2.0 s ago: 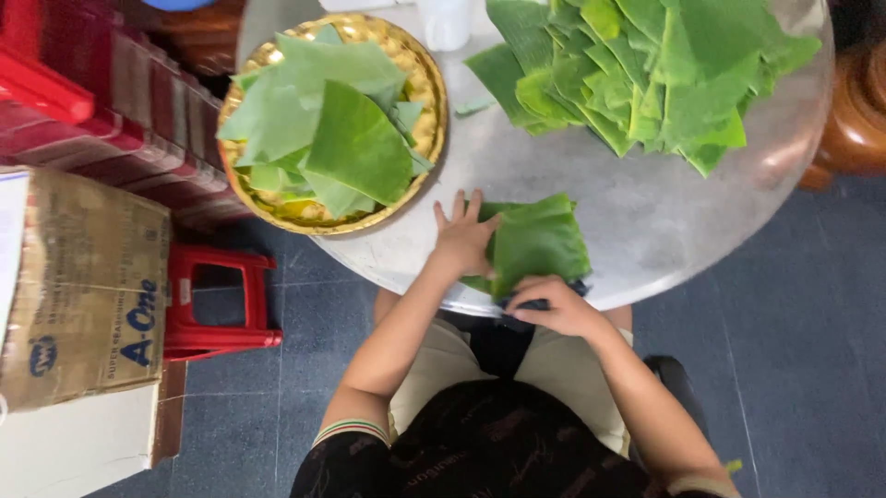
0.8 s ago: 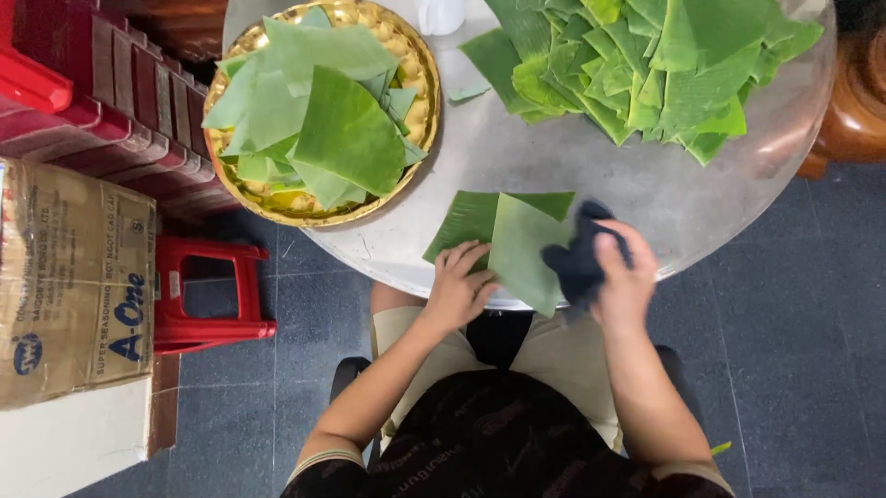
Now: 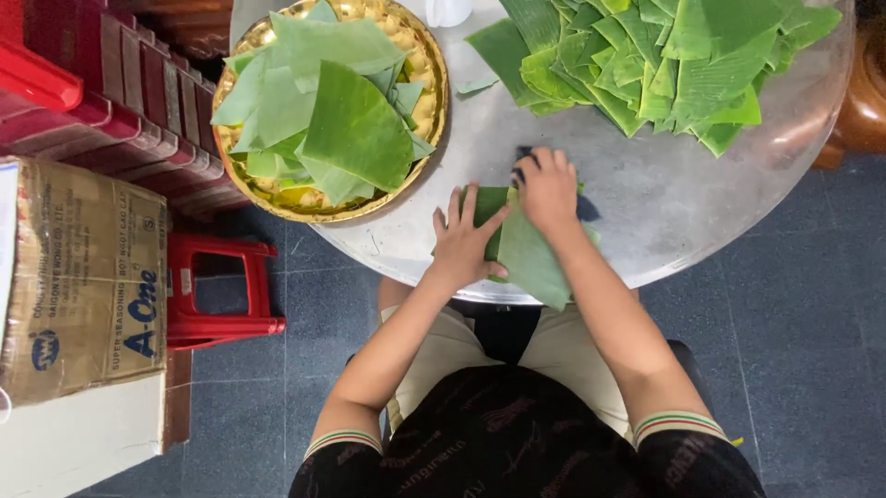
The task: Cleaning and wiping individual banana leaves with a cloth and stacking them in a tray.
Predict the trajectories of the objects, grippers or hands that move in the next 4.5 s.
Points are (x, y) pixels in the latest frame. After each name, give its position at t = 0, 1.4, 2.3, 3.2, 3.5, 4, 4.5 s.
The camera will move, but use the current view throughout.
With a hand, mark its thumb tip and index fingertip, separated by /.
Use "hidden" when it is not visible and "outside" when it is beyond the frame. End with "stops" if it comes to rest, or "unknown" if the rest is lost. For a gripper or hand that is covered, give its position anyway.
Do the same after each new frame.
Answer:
dark blue cloth: (551, 187) (523, 211) (559, 299) (539, 213) (588, 217) (510, 241) (550, 295)
squarish banana leaf piece: (540, 249) (536, 234) (537, 230) (520, 237) (525, 236) stops
left hand: (504, 279)/(508, 210) (495, 262)/(496, 194) (503, 264)/(498, 192) (496, 274)/(481, 198) (494, 272)/(482, 196) (493, 271)/(481, 197) (493, 260)/(482, 198)
right hand: (515, 178)/(520, 169) (509, 210)/(500, 180) (549, 299)/(531, 310) (538, 231)/(526, 207) (586, 222)/(574, 208) (509, 256)/(485, 225) (562, 297)/(533, 296)

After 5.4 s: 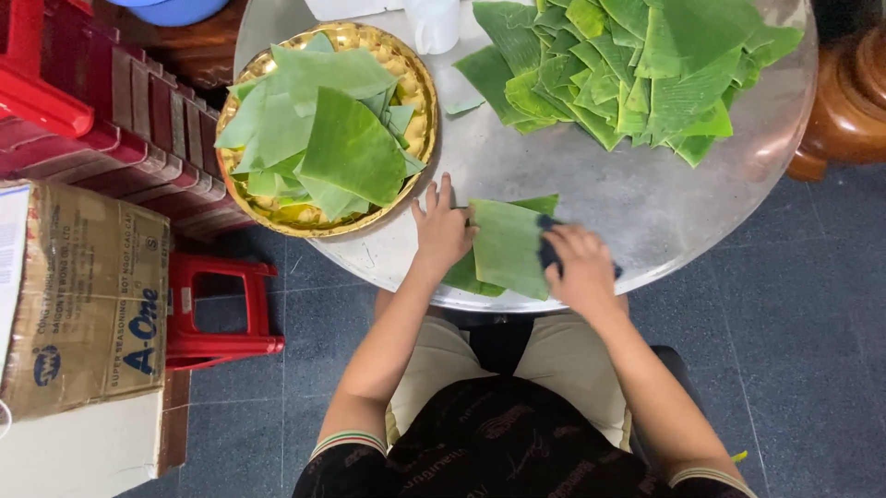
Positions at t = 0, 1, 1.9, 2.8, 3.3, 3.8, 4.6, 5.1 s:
dark blue cloth: (562, 252) (587, 254) (593, 250) (484, 236) (498, 226) (571, 177) (526, 267) (514, 250)
squarish banana leaf piece: (511, 248) (517, 249) (339, 142) stops
pointed banana leaf piece: (479, 252) (479, 252) (479, 252) (507, 216) (511, 225) (513, 231) (518, 224) (518, 223)
left hand: (477, 231)/(472, 212) (469, 207)/(468, 203) (423, 237)/(414, 220) (481, 280)/(446, 214) (479, 284)/(460, 217) (472, 248)/(471, 223) (475, 256)/(471, 222) (477, 261)/(464, 230)
right hand: (552, 268)/(546, 234) (579, 267)/(576, 240) (588, 248)/(590, 222) (474, 255)/(462, 229) (485, 241)/(470, 216) (558, 185)/(554, 157) (511, 280)/(508, 249) (490, 257)/(482, 231)

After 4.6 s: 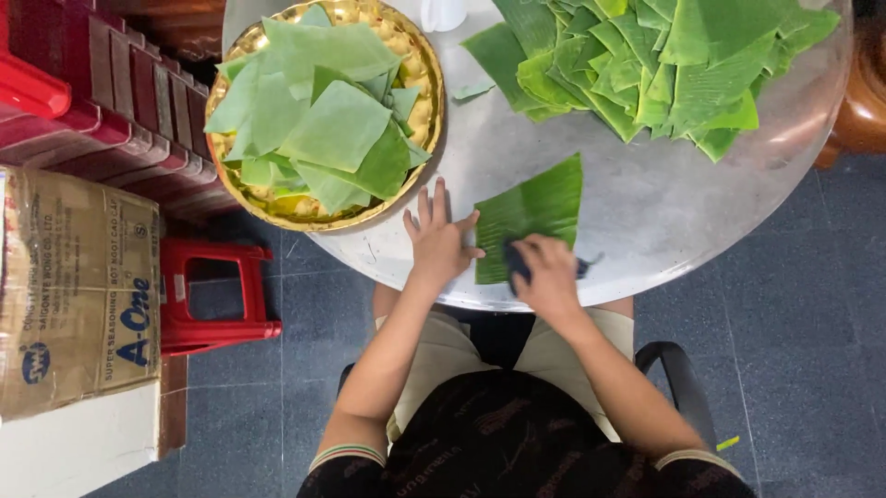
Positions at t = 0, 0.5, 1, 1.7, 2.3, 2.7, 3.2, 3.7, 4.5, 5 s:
dark blue cloth: (534, 263) (523, 246) (523, 245) (512, 222) stops
left hand: (482, 252)/(479, 216) (484, 258)/(471, 225) (474, 225)/(471, 222) (474, 224)/(469, 222) (456, 220)/(452, 221) (471, 224)/(467, 222) (473, 215)/(470, 215) (453, 219)/(453, 218) (473, 219)/(469, 213) (478, 233)/(464, 217)
right hand: (517, 276)/(516, 244) (497, 252)/(489, 226) (493, 249)/(492, 226) (487, 219)/(484, 199) (486, 223)/(484, 196) (487, 227)/(482, 201) stops

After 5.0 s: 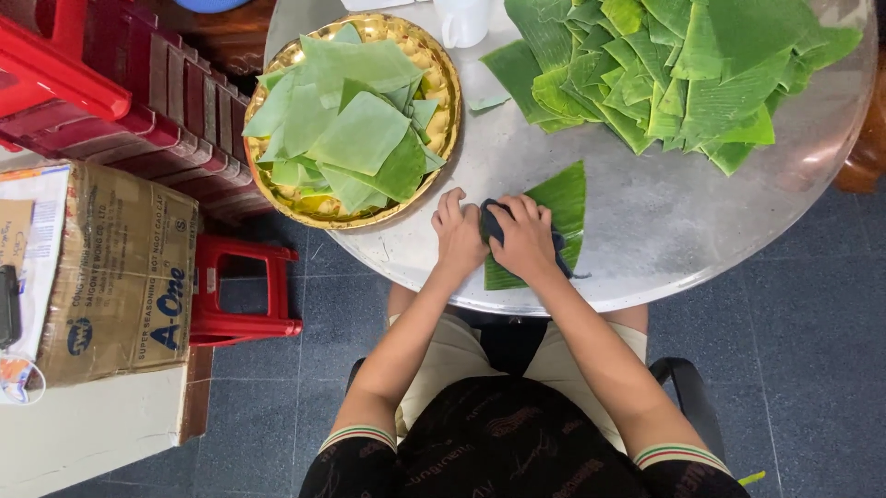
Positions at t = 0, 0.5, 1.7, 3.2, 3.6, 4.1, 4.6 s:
dark blue cloth: (519, 231) (520, 236) (518, 235) (519, 234) (522, 241) (587, 189) (673, 286)
left hand: (489, 239)/(475, 223) (464, 240)/(459, 228) (465, 237)/(466, 230) (316, 330)/(309, 343) (472, 278)/(460, 242) (511, 297)/(513, 247) (493, 264)/(510, 256)
right hand: (493, 235)/(490, 209) (493, 239)/(486, 220) (493, 240)/(486, 219) (494, 239)/(486, 217) (497, 244)/(492, 230) (564, 188)/(566, 167) (703, 264)/(694, 247)

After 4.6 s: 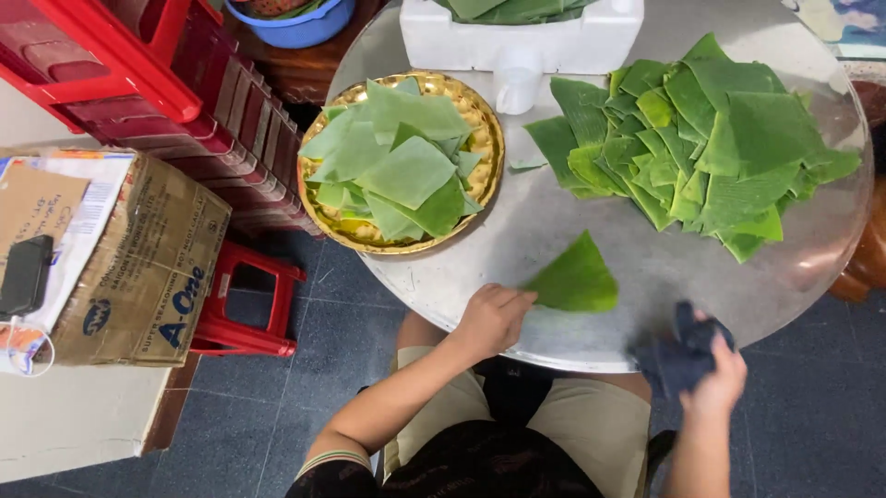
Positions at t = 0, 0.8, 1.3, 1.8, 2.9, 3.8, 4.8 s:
dark blue cloth: (681, 354) (511, 283) (506, 288) (507, 288) (524, 312) (513, 283) (534, 280)
pointed banana leaf piece: (573, 278) (551, 286) (546, 284) (547, 284) (542, 283) (552, 284) (549, 291)
left hand: (515, 306)/(534, 300) (484, 297)/(474, 264) (487, 300)/(467, 267) (487, 299)/(474, 259) (475, 290)/(481, 278) (499, 321)/(476, 271) (511, 329)/(477, 273)
right hand: (712, 337)/(703, 320) (493, 288)/(483, 262) (493, 294)/(472, 266) (492, 296)/(474, 271) (512, 318)/(500, 309) (492, 294)/(480, 264) (500, 280)/(498, 260)

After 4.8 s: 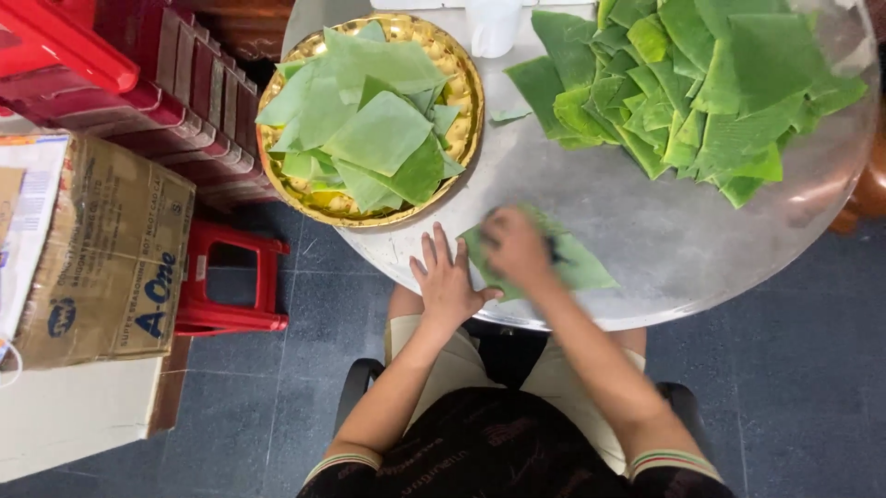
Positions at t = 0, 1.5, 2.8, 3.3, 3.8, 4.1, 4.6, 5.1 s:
dark blue cloth: (521, 243) (560, 258) (526, 261) (527, 260) (527, 261) (526, 262) (515, 281) (519, 283)
left hand: (499, 299)/(460, 243) (500, 307)/(459, 243) (492, 298)/(480, 289) (478, 295)/(478, 293) (486, 289)/(484, 289) (487, 295)/(483, 293) (488, 302)/(483, 294) (448, 297)/(451, 299)
right hand: (486, 246)/(482, 225) (533, 263)/(531, 242) (502, 265)/(494, 251) (501, 259)/(494, 248) (501, 261)/(496, 250) (499, 264)/(495, 252) (488, 284)/(481, 269) (495, 288)/(484, 271)

